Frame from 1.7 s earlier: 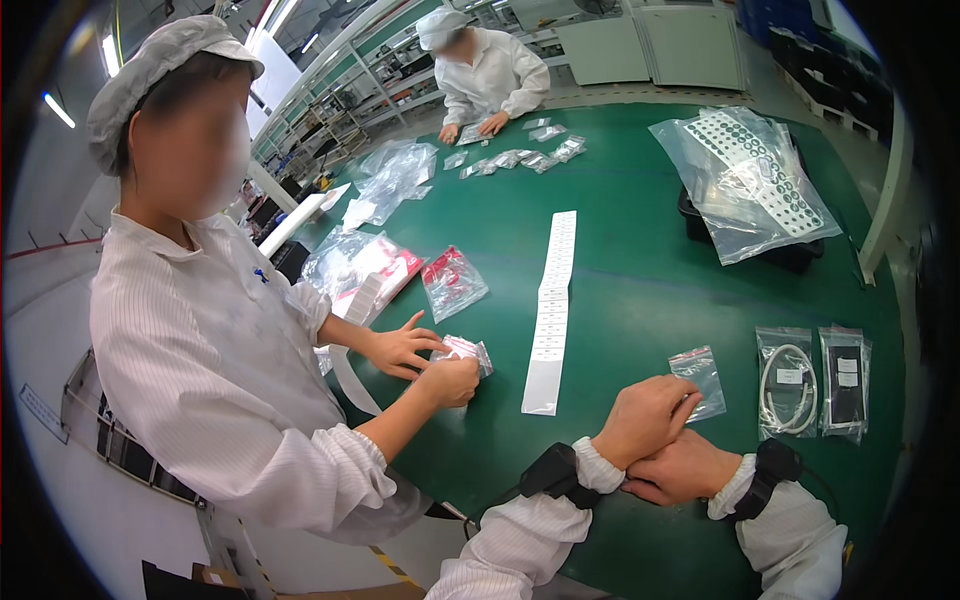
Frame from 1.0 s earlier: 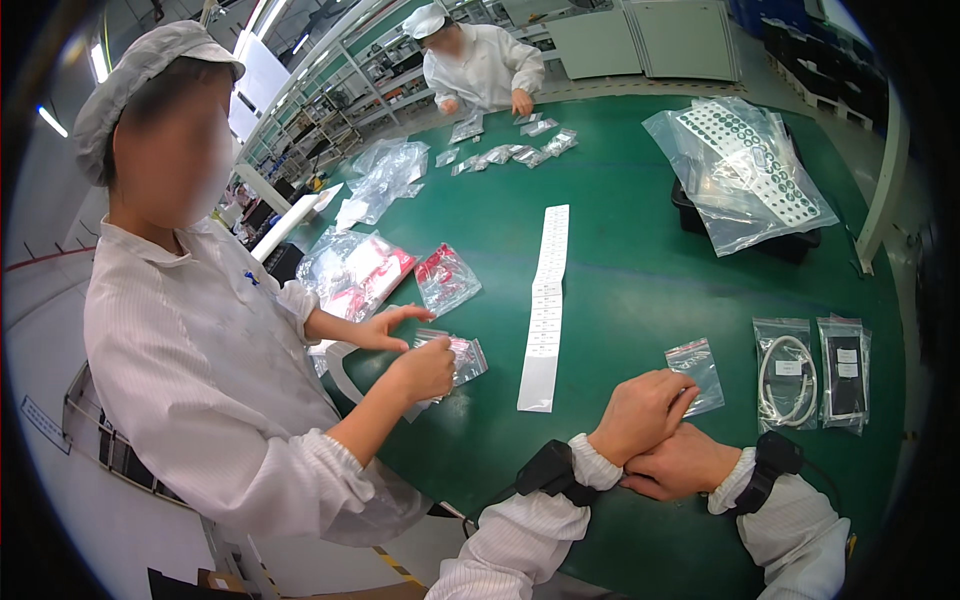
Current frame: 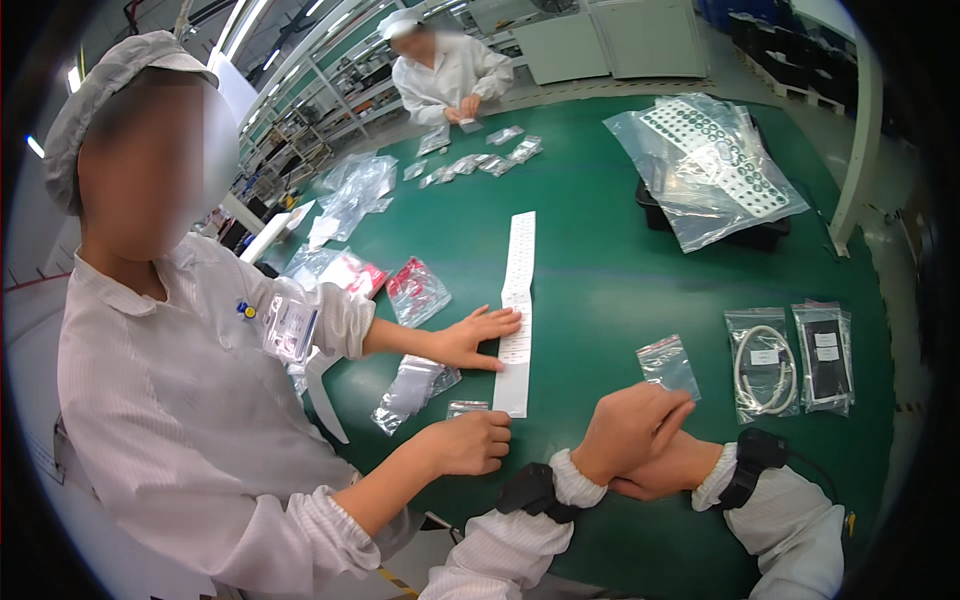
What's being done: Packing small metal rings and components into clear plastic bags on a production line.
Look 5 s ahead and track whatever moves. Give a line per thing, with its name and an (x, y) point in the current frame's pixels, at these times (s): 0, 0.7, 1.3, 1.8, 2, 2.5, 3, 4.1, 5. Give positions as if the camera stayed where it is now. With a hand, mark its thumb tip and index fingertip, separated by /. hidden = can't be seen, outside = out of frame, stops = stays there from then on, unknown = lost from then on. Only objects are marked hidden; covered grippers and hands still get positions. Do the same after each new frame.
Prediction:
small clear zip bag with white labels: (468, 409) (468, 409) (468, 409) (468, 409) (468, 409) (468, 409) (468, 409) (541, 428) (605, 504)
empty clear zip bag: (667, 369) (624, 375) (624, 379) (622, 377) (622, 377) (622, 377) (622, 377) (625, 368) (573, 385)
left hand: (685, 407)/(684, 397) (709, 455)/(708, 445) (785, 535)/(787, 530) (792, 537)/(796, 526) (794, 537)/(798, 524) (793, 535)/(789, 527) (794, 531)/(790, 524) (535, 418)/(515, 398) (576, 470)/(578, 460)
right hand: (607, 487)/(603, 469) (643, 432)/(633, 402) (649, 402)/(648, 392) (639, 418)/(647, 415) (639, 423)/(652, 421) (642, 422)/(657, 421) (646, 420)/(662, 421) (628, 430)/(627, 407) (585, 421)/(579, 406)

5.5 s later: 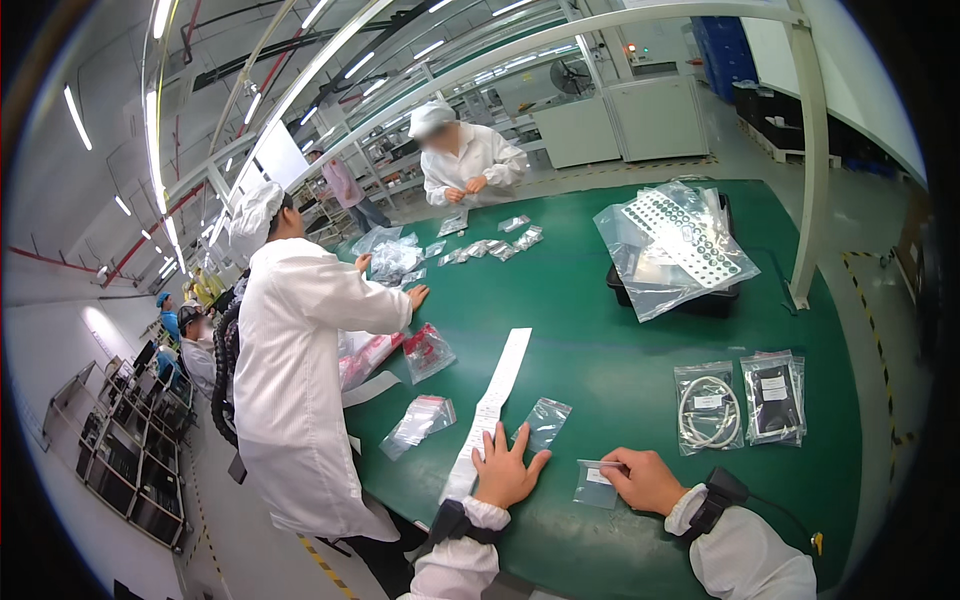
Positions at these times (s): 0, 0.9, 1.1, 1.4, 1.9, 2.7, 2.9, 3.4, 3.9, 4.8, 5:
small clear zip bag with white labels: (597, 481) (614, 448) (611, 427) (598, 444) (588, 419) (606, 426) (609, 431) (606, 418) (614, 409) (600, 412) (607, 406)
left hand: (545, 454)/(525, 428) (623, 427)/(619, 404) (625, 435)/(624, 425) (623, 453)/(622, 446) (582, 410)/(568, 395) (627, 423)/(627, 420) (632, 434)/(632, 432) (620, 442)/(614, 444) (618, 444)/(613, 446) (619, 449)/(610, 455) (618, 448)/(611, 455)
right hand: (603, 473)/(603, 469) (621, 456)/(624, 438) (624, 451)/(629, 431) (632, 445)/(634, 447) (618, 446)/(618, 447) (634, 432)/(640, 436) (640, 435)/(645, 440) (624, 446)/(634, 449) (628, 445)/(632, 441) (626, 453)/(632, 452) (632, 445)/(637, 443)

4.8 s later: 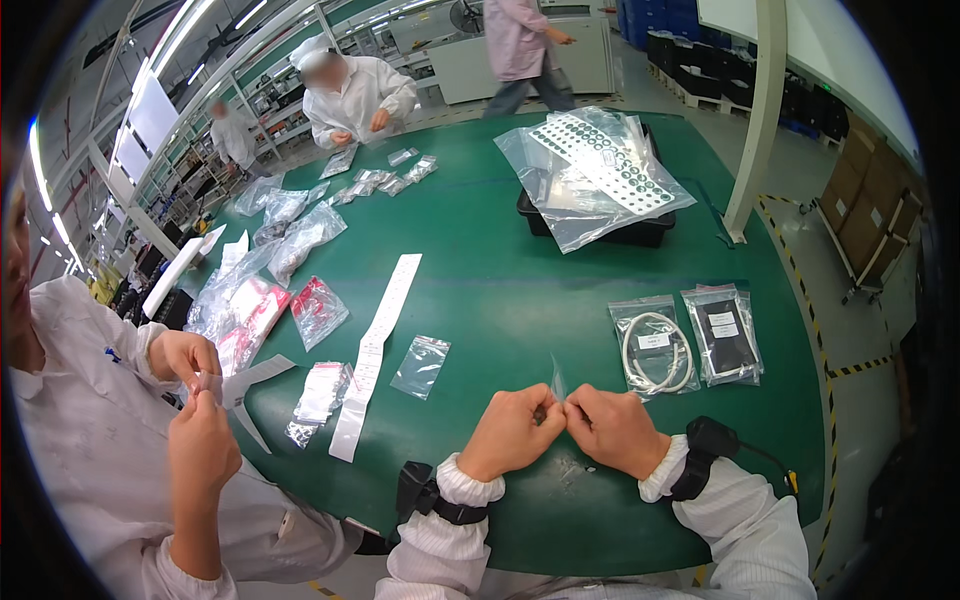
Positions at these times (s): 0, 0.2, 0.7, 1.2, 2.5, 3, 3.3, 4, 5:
small clear zip bag with white labels: (558, 384) (568, 377) (565, 381) (568, 400) (563, 402) (560, 402) (558, 403) (564, 400) (413, 362)
left hand: (560, 405)/(549, 413) (560, 404)/(551, 412) (556, 406)/(549, 401) (585, 427)/(576, 360) (577, 415)/(557, 383) (576, 417)/(557, 384) (573, 418)/(558, 386) (586, 421)/(557, 390) (454, 362)/(425, 350)
right hand: (569, 408)/(576, 408) (575, 399)/(581, 396) (583, 403)/(573, 399) (578, 401)/(573, 391) (577, 403)/(570, 404) (575, 400)/(565, 401) (572, 402)/(561, 399) (584, 379)/(575, 381) (487, 405)/(483, 361)

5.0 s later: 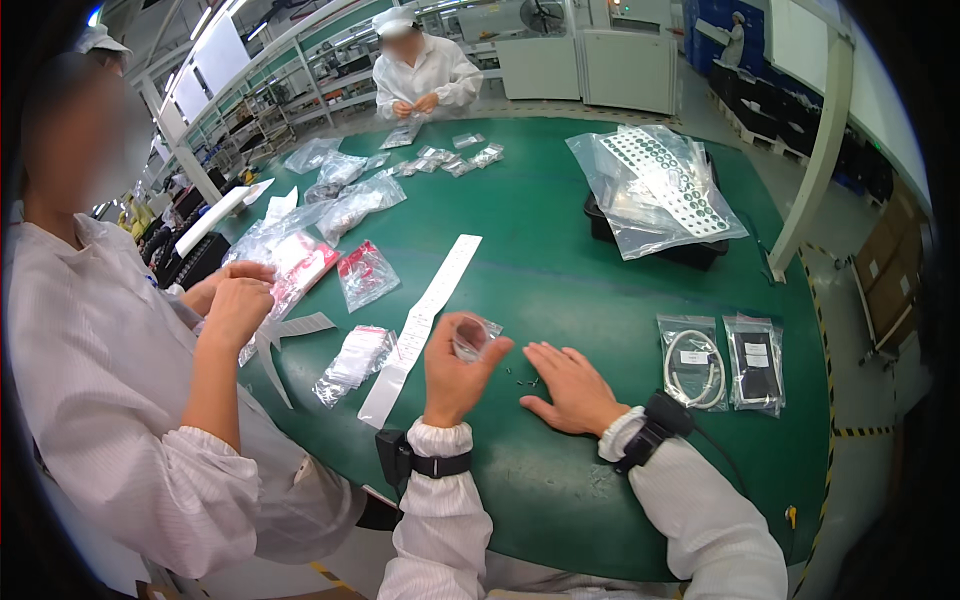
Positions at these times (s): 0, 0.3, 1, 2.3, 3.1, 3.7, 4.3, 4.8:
small clear zip bag with white labels: (473, 339) (477, 338) (543, 361) (577, 390) (552, 371) (556, 374) (568, 384) (537, 362)
left hand: (514, 346)/(486, 330) (511, 335)/(484, 327) (576, 369)/(547, 349) (609, 407)/(594, 377) (583, 387)/(561, 364) (585, 393)/(566, 369) (592, 400)/(575, 376) (568, 373)/(548, 356)
right hand: (529, 396)/(532, 352) (523, 414)/(505, 386) (600, 420)/(588, 402) (597, 374)/(591, 370) (589, 420)/(590, 416) (600, 380)/(599, 371) (595, 381)/(597, 377) (560, 422)/(564, 416)

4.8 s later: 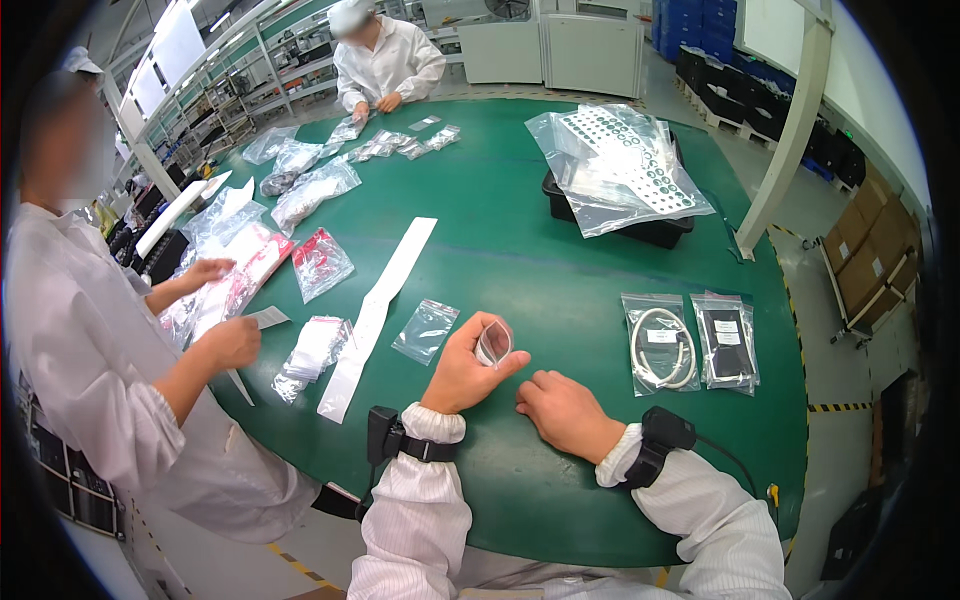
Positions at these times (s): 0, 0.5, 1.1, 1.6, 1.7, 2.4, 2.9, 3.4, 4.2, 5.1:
small clear zip bag with white labels: (494, 345) (535, 366) (557, 346) (549, 341) (545, 345) (546, 360) (541, 356) (543, 357) (555, 367) (583, 382)
left hand: (526, 356)/(504, 339) (564, 379)/(545, 355) (543, 345)/(543, 331) (536, 344)/(535, 332) (543, 346)/(539, 333) (547, 357)/(541, 342) (549, 354)/(544, 337) (551, 352)/(545, 337) (565, 365)/(559, 349) (593, 407)/(598, 395)
right hand: (522, 407)/(525, 400) (552, 356)/(550, 345) (584, 330)/(580, 313) (576, 329)/(574, 327) (576, 335)/(575, 332) (570, 350)/(570, 345) (570, 348)/(571, 341) (572, 351)/(571, 335) (583, 358)/(581, 350) (608, 363)/(607, 353)

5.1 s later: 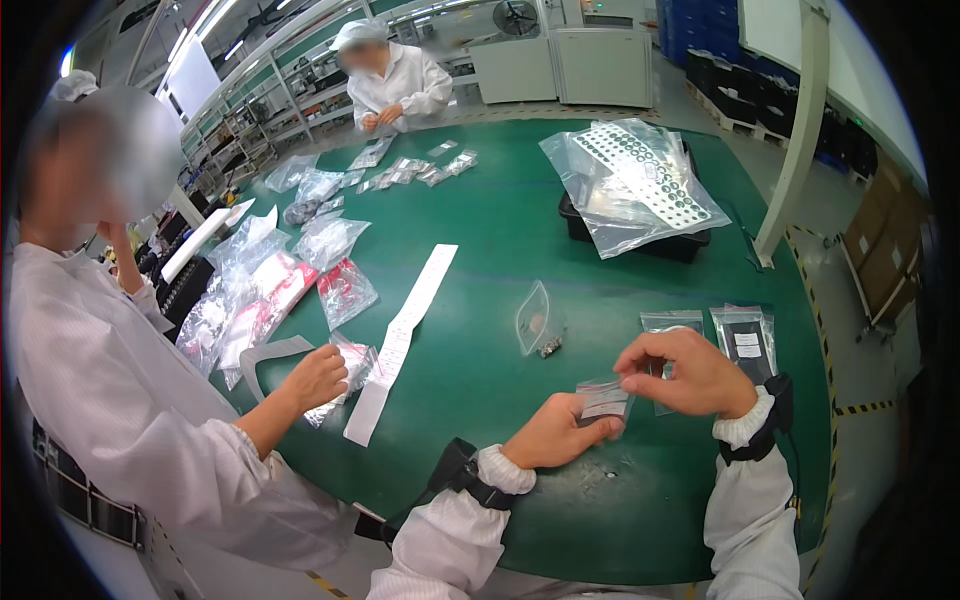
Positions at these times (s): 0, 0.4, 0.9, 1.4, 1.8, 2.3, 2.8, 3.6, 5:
small clear zip bag with white labels: (603, 403) (616, 354) (602, 374) (541, 401) (484, 375) (551, 360) (550, 366) (498, 368) (465, 384)
clear bag of metal components: (538, 322) (538, 322) (538, 322) (538, 322) (548, 322) (609, 377) (591, 385) (546, 384) (549, 386)
left hand: (614, 428)/(619, 415) (597, 416)/(608, 383) (584, 397)/(588, 396) (571, 421)/(537, 365) (511, 373)/(490, 365) (565, 366)/(545, 357) (556, 374)/(539, 363) (516, 374)/(501, 365) (432, 387)/(473, 354)
right hand: (627, 385)/(625, 375) (641, 328)/(643, 334) (627, 346)/(633, 350) (550, 402)/(570, 403) (552, 321)/(556, 315) (629, 382)/(634, 379) (610, 404)/(608, 391) (562, 402)/(566, 389) (563, 403)/(563, 391)

